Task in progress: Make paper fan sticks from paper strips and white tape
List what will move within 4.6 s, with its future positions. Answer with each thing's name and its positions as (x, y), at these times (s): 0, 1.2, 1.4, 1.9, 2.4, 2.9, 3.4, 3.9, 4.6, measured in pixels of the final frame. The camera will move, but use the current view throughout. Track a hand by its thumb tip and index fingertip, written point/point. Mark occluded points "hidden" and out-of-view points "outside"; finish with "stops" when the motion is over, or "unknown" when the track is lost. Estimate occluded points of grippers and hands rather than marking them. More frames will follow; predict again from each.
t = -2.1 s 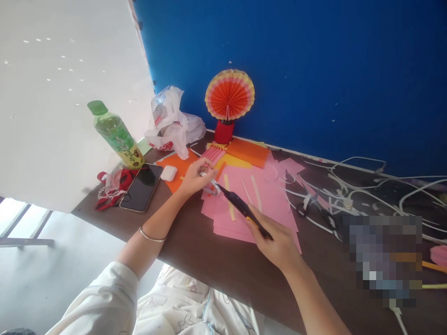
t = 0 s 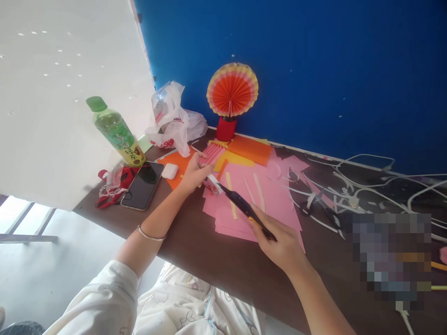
white tape roll: (212, 184) (213, 187) (212, 187) (213, 184) (214, 184) (212, 182) (214, 184) (219, 172) (217, 178)
black and yellow utility knife: (247, 210) (248, 210) (247, 210) (249, 211) (248, 210) (247, 210) (247, 210) (260, 201) (255, 202)
left hand: (217, 165)/(206, 160) (222, 173)/(211, 166) (221, 171)/(210, 164) (215, 163)/(209, 165) (218, 167)/(214, 168) (214, 163)/(205, 163) (220, 166)/(208, 178) (215, 162)/(211, 172) (225, 177)/(221, 182)
right hand: (254, 222)/(252, 204) (254, 223)/(251, 204) (254, 223)/(251, 204) (255, 223)/(251, 204) (254, 222)/(251, 203) (253, 223)/(250, 204) (253, 223)/(250, 204) (262, 214)/(266, 196) (259, 213)/(262, 197)

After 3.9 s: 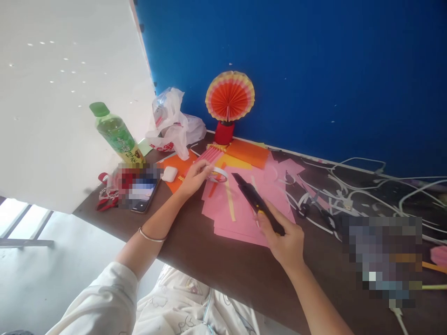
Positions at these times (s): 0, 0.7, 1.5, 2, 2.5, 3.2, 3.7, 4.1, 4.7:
black and yellow utility knife: (257, 203) (254, 204) (254, 204) (253, 204) (251, 204) (253, 203) (252, 204) (252, 204) (313, 195)
left hand: (213, 165)/(210, 174) (223, 180)/(220, 185) (224, 179)/(219, 185) (223, 180)/(219, 184) (223, 178)/(219, 184) (224, 180)/(219, 185) (224, 179)/(219, 185) (225, 178)/(220, 184) (216, 166)/(217, 163)
right hand: (259, 215)/(262, 198) (256, 215)/(259, 199) (257, 214)/(259, 199) (256, 214)/(258, 200) (255, 215)/(257, 200) (257, 215)/(259, 200) (256, 215)/(259, 200) (256, 215)/(258, 200) (297, 204)/(320, 193)

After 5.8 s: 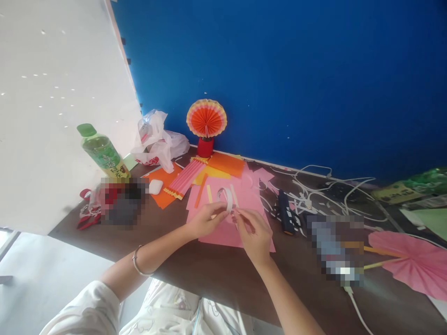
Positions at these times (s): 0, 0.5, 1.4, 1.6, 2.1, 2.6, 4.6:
left hand: (230, 213)/(238, 211) (228, 216)/(234, 220) (227, 217)/(231, 223) (230, 214)/(230, 223) (228, 216)/(233, 220) (222, 214)/(228, 213) unknown
right hand: (239, 216)/(234, 212) (239, 220)/(234, 211) (232, 220)/(228, 214) (232, 221)/(228, 215) (241, 217)/(237, 212) (264, 211)/(263, 207) (284, 210)/(280, 210)

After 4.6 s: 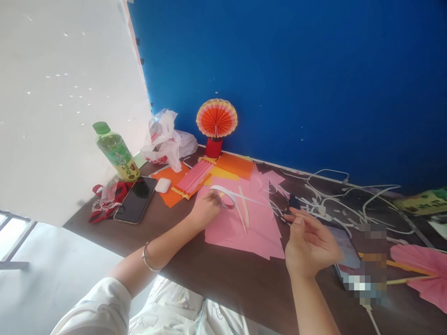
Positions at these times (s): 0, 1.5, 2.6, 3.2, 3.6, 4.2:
right hand: (298, 216)/(294, 215) (252, 215)/(249, 212) (244, 220)/(245, 221) (250, 224)/(253, 228) (259, 233)/(264, 237) (256, 232)/(260, 235)

